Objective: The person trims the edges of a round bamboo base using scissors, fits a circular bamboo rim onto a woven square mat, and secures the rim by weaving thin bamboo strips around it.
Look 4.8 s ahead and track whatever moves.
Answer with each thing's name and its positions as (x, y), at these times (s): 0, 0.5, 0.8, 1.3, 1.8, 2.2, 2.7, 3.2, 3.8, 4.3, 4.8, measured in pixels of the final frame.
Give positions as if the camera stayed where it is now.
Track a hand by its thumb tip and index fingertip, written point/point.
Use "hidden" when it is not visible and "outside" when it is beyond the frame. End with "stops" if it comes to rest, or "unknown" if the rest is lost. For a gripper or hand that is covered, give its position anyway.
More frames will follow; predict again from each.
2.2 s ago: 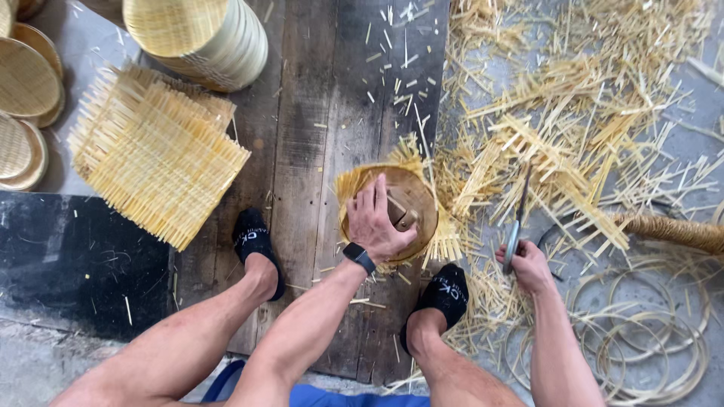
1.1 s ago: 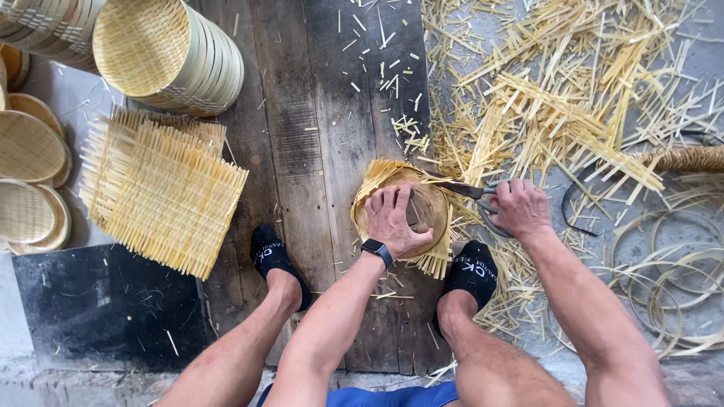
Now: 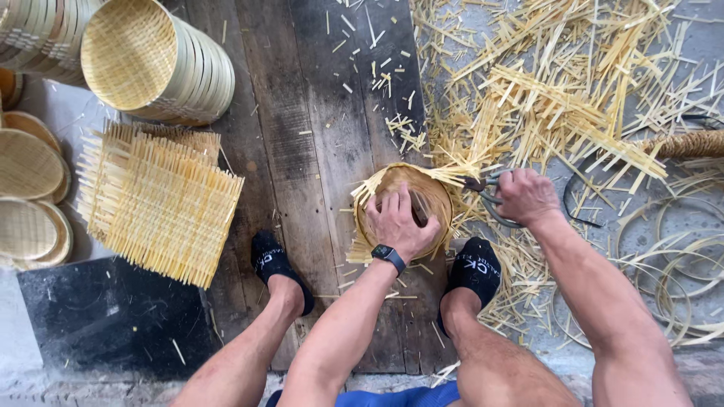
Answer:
large scissors with grey handles: (481, 187) (462, 184) (471, 182) (462, 184) (472, 183) (470, 181) (462, 182) (466, 180) (474, 180) (510, 233) (488, 197)
round wooden mould with handle: (406, 211) (409, 216) (406, 213) (399, 210) (404, 212) (408, 214) (412, 216) (406, 218) (405, 221) (403, 228) (408, 227)
round woven bamboo tray: (404, 211) (408, 216) (405, 213) (396, 209) (402, 211) (407, 213) (411, 215) (407, 217) (405, 220) (401, 227) (406, 226)
left hand: (433, 217)/(402, 181) (429, 237)/(430, 195) (419, 242)/(432, 203) (432, 209)/(379, 180) (412, 225)/(403, 180) (411, 234)/(428, 196) (439, 231)/(419, 185) (424, 246)/(431, 204) (412, 260)/(433, 222) (426, 251)/(429, 211) (413, 258)/(416, 206)
right hand: (502, 184)/(511, 183) (482, 190)/(497, 176) (498, 194)/(504, 175) (476, 197)/(494, 177) (487, 190)/(506, 182) (482, 188)/(505, 181) (492, 191)/(492, 169) (496, 189)/(501, 182) (490, 193)/(499, 193) (514, 252)/(532, 249) (497, 212)/(519, 204)

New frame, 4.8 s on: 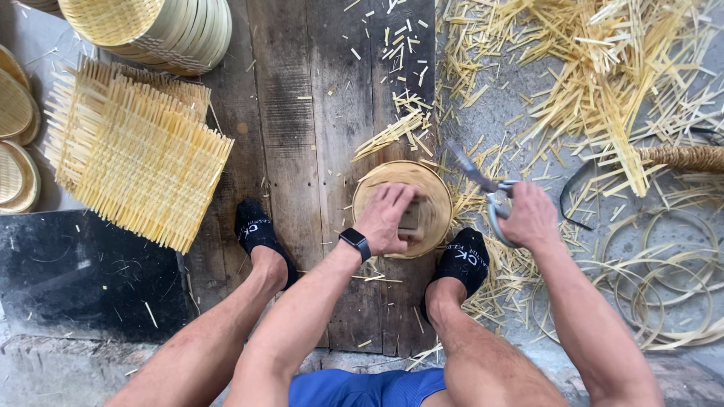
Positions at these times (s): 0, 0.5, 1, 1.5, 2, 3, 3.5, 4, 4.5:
large scissors with grey handles: (489, 187) (498, 178) (531, 159) stops
round wooden mould with handle: (403, 209) (408, 213) (416, 218) (409, 215) (411, 212) (428, 184) (422, 182) (488, 203) (424, 205)
round woven bamboo tray: (403, 209) (409, 212) (416, 218) (409, 215) (411, 213) (418, 175) (413, 168) (359, 197) hidden
left hand: (406, 241)/(416, 189) (407, 249)/(426, 197) (430, 170)/(420, 170) (376, 171)/(363, 171) (368, 201)/(363, 198) (400, 210)/(389, 177) (385, 165)/(389, 153) (328, 218)/(330, 220) (388, 192)/(388, 185)
right hand: (494, 202)/(517, 196) (505, 193)/(517, 195) (456, 197)/(459, 199) (450, 218)/(456, 216) (453, 213)/(457, 210) (425, 212)/(437, 189) (417, 202)/(442, 184) (495, 222)/(496, 201) (473, 210)/(446, 199)

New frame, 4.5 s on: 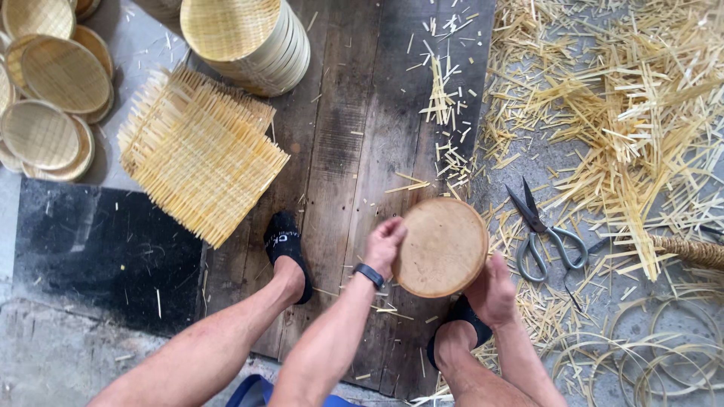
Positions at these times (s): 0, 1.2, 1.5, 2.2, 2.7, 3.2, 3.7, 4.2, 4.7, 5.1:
square woven bamboo mat: (209, 167) (403, 197) (427, 215) (428, 222) (431, 203) stops
thin bamboo rim hoop: hidden hidden hidden hidden (695, 396) (544, 281) (489, 262) (454, 256) (447, 206) (434, 177)
left hand: (407, 227)/(407, 222) (381, 259)/(407, 247) (385, 233)/(371, 205) (369, 222)/(365, 210) (339, 187)/(322, 172) (499, 195)/(510, 213) (411, 190)/(414, 220) (424, 181)/(429, 205) (373, 161)/(391, 179) (360, 161)/(368, 178)
right hand: (489, 258)/(463, 245) (510, 233)/(479, 225) (464, 236)/(469, 227) (547, 260)/(562, 258) (700, 406)/(705, 402) (641, 249)/(647, 242) (550, 190)/(526, 222) (528, 207)/(512, 225) (550, 184)/(515, 201) (522, 192)/(492, 199)

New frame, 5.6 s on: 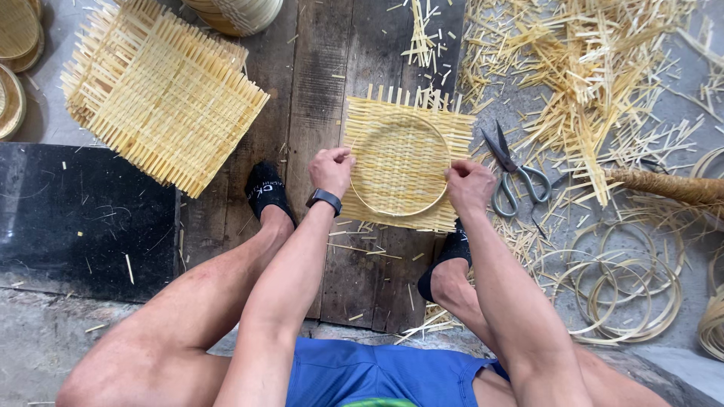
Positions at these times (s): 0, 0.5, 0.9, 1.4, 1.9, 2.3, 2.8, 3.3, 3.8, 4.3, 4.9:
large scissors with grey handles: (512, 170) (512, 170) (512, 170) (512, 170) (512, 170) (512, 170) (512, 170) (512, 170) (512, 170) (496, 185) (474, 206)
square woven bamboo mat: (405, 162) (405, 162) (405, 162) (405, 162) (405, 162) (407, 158) (407, 153) (399, 172) (395, 162) (394, 186) (399, 181)
thin bamboo rim hoop: (399, 165) (400, 162) (398, 165) (401, 172) (399, 169) (404, 170) (404, 166) (397, 180) (391, 161) (386, 185) (394, 184)
left hand: (351, 159)/(347, 151) (352, 159)/(345, 155) (350, 163)/(345, 158) (354, 164)/(349, 160) (409, 134)/(409, 113) (412, 127)/(411, 121) (407, 123)/(410, 120) (406, 129)/(398, 140) (409, 154)/(402, 131) (390, 212)/(361, 164) (407, 220)/(410, 160)
right hand: (450, 168)/(456, 164) (449, 166)/(454, 163) (448, 168)/(453, 164) (449, 179)/(455, 175) (367, 223)/(375, 167) (368, 218)/(372, 178) (375, 217)/(374, 178) (421, 135)/(416, 140) (569, 152)/(570, 157) (491, 221)/(516, 200) (463, 222)/(481, 227)

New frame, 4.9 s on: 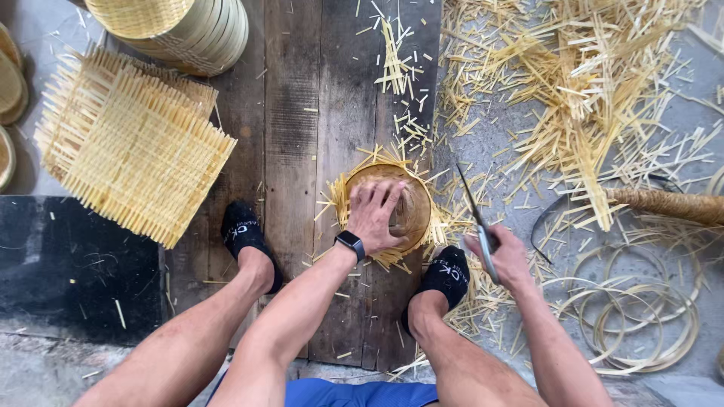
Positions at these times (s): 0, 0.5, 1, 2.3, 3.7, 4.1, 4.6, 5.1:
large scissors with grey handles: (480, 224) (462, 223) (472, 211) (457, 198) (448, 194) (445, 192) (451, 196) (454, 198)
left hand: (405, 242)/(402, 182) (413, 229)/(389, 178) (406, 236)/(410, 185) (415, 239)/(423, 197) (403, 227)/(395, 175) (388, 236)/(410, 187) (406, 234)/(408, 190) (400, 243)/(416, 218)
right hand: (467, 242)/(489, 246) (446, 239)/(463, 246) (484, 223)/(494, 217) (463, 210)/(487, 203) (462, 204)/(479, 203) (467, 210)/(477, 203) (463, 204)/(483, 205) (475, 207)/(486, 202)

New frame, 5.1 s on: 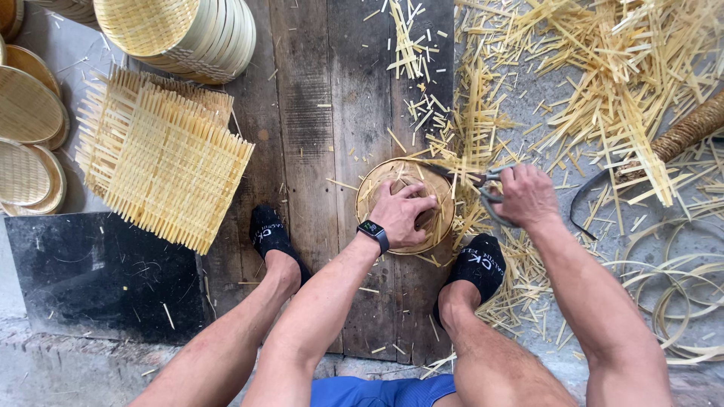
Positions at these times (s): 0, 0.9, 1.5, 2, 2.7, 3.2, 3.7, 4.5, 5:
large scissors with grey handles: (477, 180) (531, 164) (544, 165) stops
round wooden mould with handle: (405, 206) (405, 210) (405, 210) (408, 213) (407, 216) (411, 202) (412, 189) (458, 201) (484, 224)
square woven bamboo mat: (405, 206) (406, 211) (406, 211) (408, 214) (408, 216) (411, 202) (409, 189) (444, 186) (378, 201)
thin bamboo rim hoop: (405, 206) (406, 211) (406, 211) (408, 214) (408, 216) (411, 202) (409, 189) (444, 186) (378, 201)
left hand: (420, 232)/(435, 206) (434, 230)/(423, 236) (455, 252)/(469, 241) (412, 164)/(406, 165) (364, 206)/(360, 203) (368, 224)/(374, 219) (370, 215)/(371, 209) (407, 195)/(407, 177) (344, 216)/(346, 214)
right hand: (499, 187)/(512, 181) (523, 193)/(558, 188) (455, 212)/(459, 200) (452, 198)/(453, 195) (454, 224)/(455, 224) (449, 229)/(444, 226) (451, 211)/(463, 213) (449, 213)/(464, 192) (517, 238)/(510, 213)

